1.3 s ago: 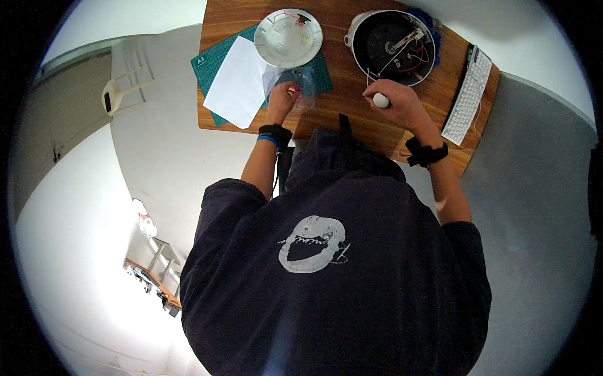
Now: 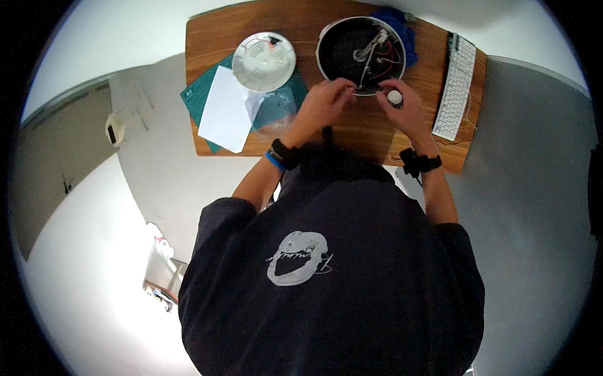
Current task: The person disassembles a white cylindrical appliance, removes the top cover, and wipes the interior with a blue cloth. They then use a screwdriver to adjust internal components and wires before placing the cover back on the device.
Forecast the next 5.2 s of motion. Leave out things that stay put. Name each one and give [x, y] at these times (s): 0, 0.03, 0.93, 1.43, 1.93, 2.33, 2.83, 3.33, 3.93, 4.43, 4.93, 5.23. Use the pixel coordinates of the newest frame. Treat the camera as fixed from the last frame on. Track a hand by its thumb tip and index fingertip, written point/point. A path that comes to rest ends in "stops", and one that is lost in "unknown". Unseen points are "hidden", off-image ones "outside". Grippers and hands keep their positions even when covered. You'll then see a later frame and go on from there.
screwdriver with white-capped handle: [395, 97] [394, 96] [391, 88] [395, 85] [391, 84] [397, 86] [383, 89] [379, 89] [384, 89] [393, 74] [398, 73] [403, 77]
short white wire: [363, 91] [362, 89] [368, 61] [359, 53] [344, 53] hidden hidden hidden hidden hidden hidden hidden
left hand: [351, 93]/[353, 87] [349, 89]/[350, 84] [377, 66]/[371, 53] [366, 57]/[363, 51] [343, 57]/[347, 46] [352, 72]/[356, 67] [367, 82]/[359, 77] [357, 75]/[352, 67] [355, 74]/[369, 58] [355, 76]/[373, 67] [358, 74]/[366, 64] [349, 65]/[349, 58]
right hand: [379, 96]/[383, 87] [378, 93]/[383, 84] [380, 89]/[382, 71] [384, 84]/[394, 65] [381, 85]/[391, 69] [386, 85]/[393, 70] [377, 93]/[379, 77] [374, 94]/[376, 76] [376, 91]/[385, 67] [384, 74]/[390, 64] [387, 71]/[391, 66] [391, 71]/[396, 66]

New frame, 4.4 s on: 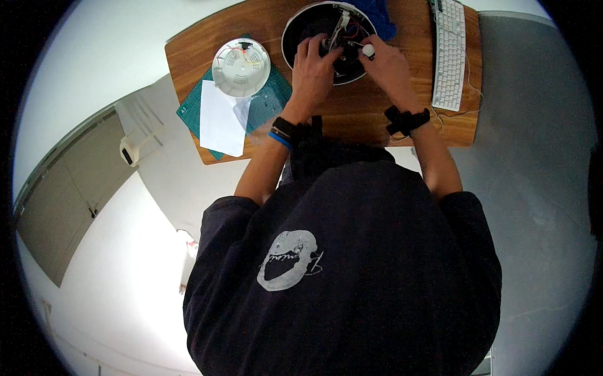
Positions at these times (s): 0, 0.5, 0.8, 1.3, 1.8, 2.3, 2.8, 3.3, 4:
screwdriver with white-capped handle: [368, 51] [373, 49] [378, 52] [374, 64] [349, 75] [357, 75] [373, 63] [371, 68] [360, 79]
short white wire: hidden hidden hidden [286, 49] [319, 79] [317, 79] [339, 64] [341, 59] [322, 62]
left hand: [327, 63]/[342, 49] [327, 61]/[332, 48] [314, 55]/[311, 47] [301, 47]/[291, 37] [330, 72]/[333, 60] [318, 65]/[321, 48] [327, 70]/[327, 65] [327, 64]/[327, 60] [299, 71]/[299, 62]
right hand: [360, 53]/[364, 41] [360, 49]/[364, 43] [363, 49]/[368, 42] [359, 68]/[362, 61] [329, 87]/[323, 67] [334, 82]/[332, 76] [352, 66]/[347, 61] [358, 69]/[355, 61] [349, 84]/[342, 69]

